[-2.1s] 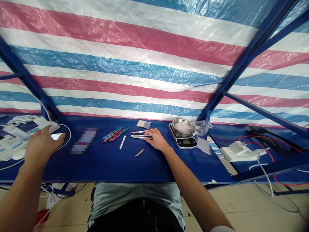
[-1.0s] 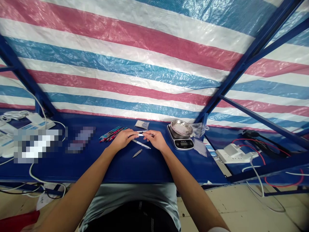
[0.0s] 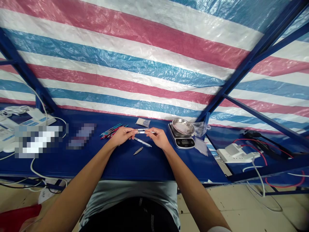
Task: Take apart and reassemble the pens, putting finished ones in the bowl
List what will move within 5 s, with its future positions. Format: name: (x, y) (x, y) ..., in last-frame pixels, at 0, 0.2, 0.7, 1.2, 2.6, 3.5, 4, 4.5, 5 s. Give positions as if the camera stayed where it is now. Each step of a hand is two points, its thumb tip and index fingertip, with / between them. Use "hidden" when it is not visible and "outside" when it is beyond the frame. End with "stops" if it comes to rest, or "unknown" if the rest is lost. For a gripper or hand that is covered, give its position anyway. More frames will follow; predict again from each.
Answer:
white pen: (141, 132) (140, 130) (142, 132) (143, 133) (150, 130) (147, 132) (147, 135) (149, 134) (151, 133)
left hand: (137, 132)/(135, 138) (137, 131)/(138, 133) (138, 133)/(140, 132) (139, 134)/(140, 132) (134, 130)/(134, 125) (137, 132)/(139, 131) (136, 133)/(139, 132) (138, 133)/(139, 134) (140, 135)/(140, 139)
right hand: (146, 132)/(145, 132) (145, 133)/(145, 131) (146, 133)/(146, 132) (146, 133)/(146, 133) (152, 132)/(153, 131) (148, 135)/(149, 130) (147, 135)/(146, 135) (144, 135)/(142, 132) (142, 135)/(140, 136)

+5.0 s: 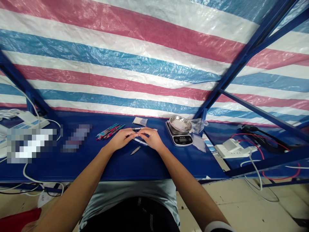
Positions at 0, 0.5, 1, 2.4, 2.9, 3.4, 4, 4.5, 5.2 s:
white pen: (148, 131) (150, 130) (150, 130) (143, 129) (142, 127) (149, 126) hidden hidden hidden
white pen: (141, 142) (141, 142) (141, 142) (141, 142) (141, 142) (141, 142) (129, 139) (126, 136) (134, 136)
left hand: (137, 135)/(137, 138) (131, 129)/(134, 129) (131, 128)/(134, 127) (131, 127)/(132, 123) (135, 127)/(136, 126) (132, 123)/(133, 118) (119, 121)/(123, 119) (118, 120)/(120, 118) (133, 138)/(138, 132)
right hand: (139, 134)/(136, 135) (183, 118)/(181, 117) (182, 113)/(180, 110) (143, 129)/(144, 128) (145, 128)/(146, 127) (149, 127)/(152, 126) (128, 141)/(125, 140) (128, 138)/(122, 132) (137, 139)/(137, 137)

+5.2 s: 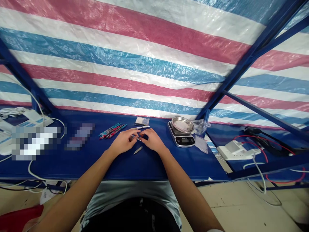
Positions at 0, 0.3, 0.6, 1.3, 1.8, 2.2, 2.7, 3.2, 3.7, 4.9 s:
white pen: (137, 136) (138, 137) (140, 133) (140, 135) (141, 136) (142, 134) (142, 135) (150, 129) (151, 127) (205, 126)
left hand: (136, 138)/(140, 132) (135, 135)/(138, 131) (137, 135)/(140, 131) (135, 135)/(139, 133) (137, 137)/(139, 137) (136, 134)/(138, 134) (136, 135)/(138, 133) (133, 133)/(134, 131) stops
right hand: (140, 139)/(139, 137) (142, 138)/(141, 138) (142, 132)/(142, 135) (142, 132)/(144, 140) (143, 137)/(141, 136) (145, 133)/(143, 133) (144, 134)/(143, 134) (150, 130)/(151, 128) (149, 131)/(150, 128) (201, 125)/(205, 125)

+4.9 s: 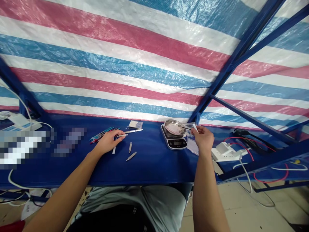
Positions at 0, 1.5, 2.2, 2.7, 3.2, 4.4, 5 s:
white pen: (196, 128) (141, 130) (144, 129) (140, 132) (135, 146) stops
grey pen grip section: (122, 135) (122, 136) (119, 132) (123, 139) (128, 145) stops
left hand: (125, 137)/(125, 136) (126, 137)/(126, 135) (124, 132)/(123, 130) (123, 128)/(124, 122) (124, 133)/(124, 132) (122, 123)/(126, 121) (132, 130)/(134, 127)
right hand: (192, 127)/(195, 127) (140, 133)/(141, 131) (143, 131)/(143, 130) (140, 134)/(139, 134) (133, 139)/(133, 137) (139, 132)/(137, 129) (141, 133)/(139, 133)

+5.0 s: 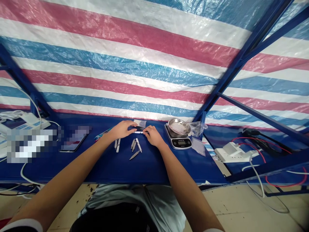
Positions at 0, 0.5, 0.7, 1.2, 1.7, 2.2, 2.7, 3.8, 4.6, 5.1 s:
white pen: (138, 132) (138, 135) (137, 137) (136, 137) (138, 137) (138, 137) (145, 131) (150, 131) (145, 133) (149, 132)
left hand: (135, 129)/(138, 126) (133, 138)/(136, 136) (132, 138)/(137, 137) (132, 137)/(135, 137) (132, 138)/(136, 137) (132, 138)/(135, 137) (129, 135)/(131, 133) (127, 134)/(127, 132) (126, 131)/(128, 129) (131, 132)/(131, 134)
right hand: (144, 132)/(143, 132) (141, 133)/(144, 140) (141, 134)/(143, 140) (141, 135)/(141, 137) (141, 136)/(140, 136) (140, 136)/(140, 138) (145, 133)/(145, 132) (149, 131)/(149, 130) (145, 135)/(147, 134) (148, 135)/(150, 135)

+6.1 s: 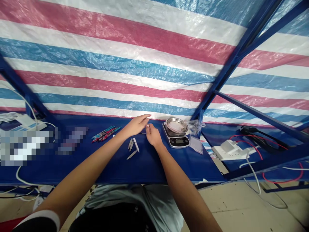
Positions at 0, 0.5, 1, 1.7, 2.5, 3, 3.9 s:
grey pen grip section: (132, 155) (132, 155) (132, 154) (125, 148) stops
left hand: (149, 119)/(152, 116) (121, 133)/(122, 131) (132, 159)/(132, 154) (127, 149)/(127, 144) (127, 148)/(125, 141) (127, 148)/(125, 140) (127, 148)/(126, 139)
right hand: (146, 128)/(145, 126) (139, 135)/(138, 132) (138, 135)/(137, 136) (127, 152)/(126, 147) (126, 152)/(125, 146) (126, 151)/(125, 146) (126, 148)/(126, 144)

